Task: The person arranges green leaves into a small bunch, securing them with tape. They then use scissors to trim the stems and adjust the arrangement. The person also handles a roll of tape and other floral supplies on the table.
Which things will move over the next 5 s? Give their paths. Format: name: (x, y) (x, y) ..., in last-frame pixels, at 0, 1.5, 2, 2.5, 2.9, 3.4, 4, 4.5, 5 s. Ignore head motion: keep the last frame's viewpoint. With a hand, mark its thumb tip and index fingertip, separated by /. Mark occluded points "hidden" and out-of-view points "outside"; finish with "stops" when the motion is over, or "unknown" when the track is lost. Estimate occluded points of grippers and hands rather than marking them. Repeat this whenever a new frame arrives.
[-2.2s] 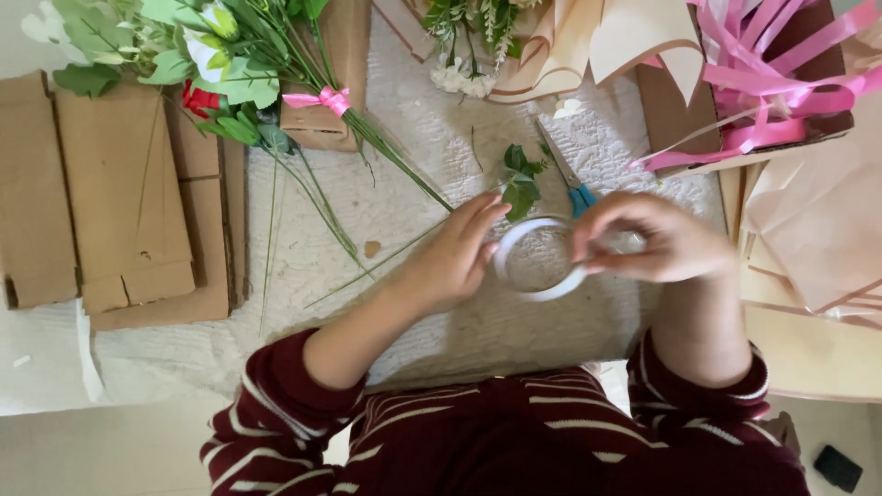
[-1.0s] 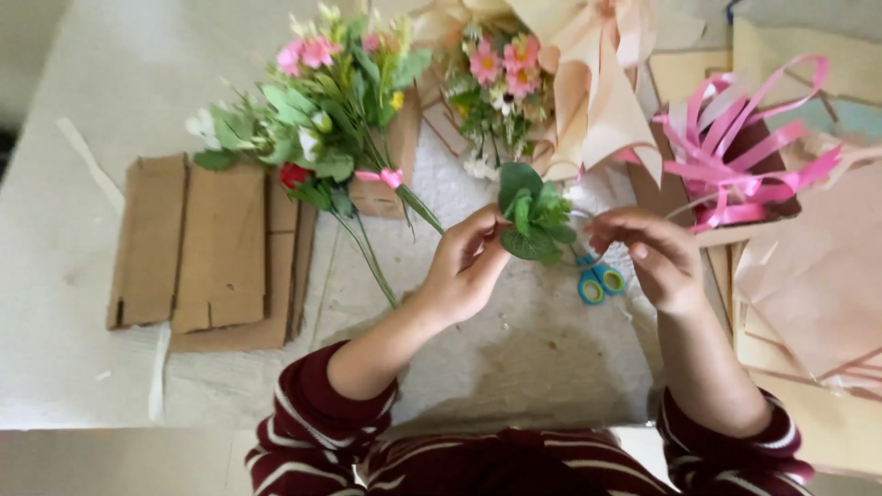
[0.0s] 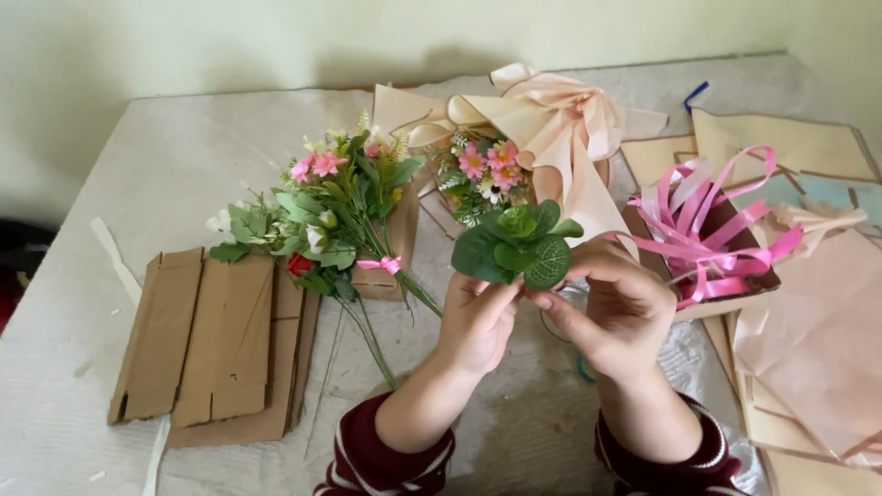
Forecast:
green leaf sprig with thin stem: (518, 245) (529, 246) (539, 251) (573, 259) (580, 271) (555, 262) (550, 260) (526, 250) (533, 231)
left hand: (525, 265)/(536, 248) (534, 264)/(535, 276) (520, 259)/(530, 255) (563, 280)/(558, 273) (556, 286)/(547, 285) (537, 271)/(538, 269) (544, 273)/(547, 268) (534, 263)/(535, 255) (545, 254)/(542, 260)
right hand: (532, 295)/(561, 270) (536, 269)/(547, 252) (529, 254)/(546, 243) (596, 251)/(635, 245) (590, 256)/(602, 244) (573, 274)/(578, 261) (557, 265)/(574, 267) (546, 266)/(554, 266) (544, 252)/(548, 246)

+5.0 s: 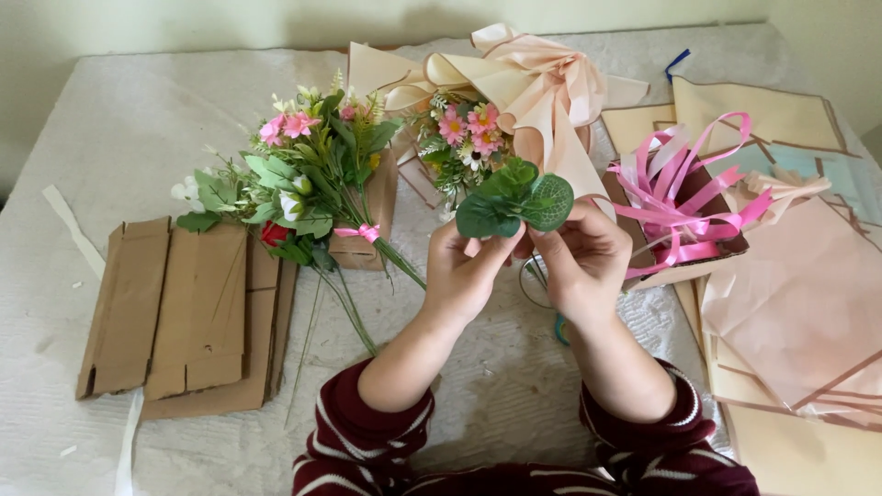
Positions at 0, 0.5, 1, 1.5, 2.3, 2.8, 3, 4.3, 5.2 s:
green leaf sprig with thin stem: (514, 201) (514, 203) (502, 192) (495, 191) (509, 201) (504, 194) (498, 192) (502, 198) (480, 207)
left hand: (526, 225)/(523, 231) (525, 218)/(518, 217) (513, 211)/(506, 211) (506, 216)/(501, 212) (519, 222)/(517, 206) (514, 221)/(505, 207) (518, 214)/(509, 208) (506, 205)/(506, 200) (499, 216)/(499, 219)
right hand: (524, 223)/(529, 216) (525, 216)/(539, 204) (516, 220)/(521, 213) (522, 228)/(517, 215) (520, 230)/(524, 216) (511, 221)/(525, 208) (510, 218)/(525, 214) (504, 216)/(518, 218) (503, 230)/(509, 231)

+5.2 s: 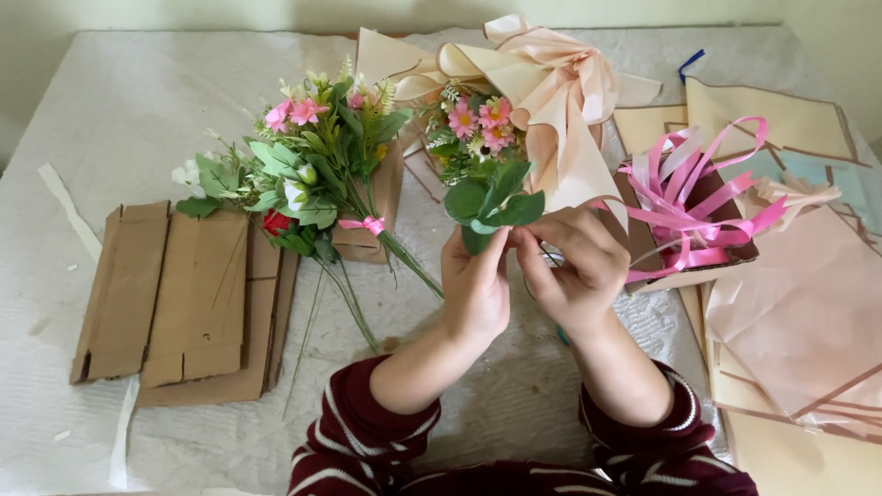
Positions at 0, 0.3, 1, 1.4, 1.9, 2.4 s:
green leaf sprig with thin stem: (493, 204) (505, 201) (508, 195) (530, 212) (543, 234) (528, 234)
left hand: (512, 214)/(513, 218) (509, 219)/(517, 213) (522, 211)/(529, 197) (531, 224)/(529, 222) (529, 228)/(526, 228) (518, 234)/(519, 234)
right hand: (516, 229)/(523, 230) (515, 230)/(523, 239) (519, 216)/(524, 223) (525, 226)/(531, 228) (535, 226)/(545, 242) (533, 223)/(542, 241)

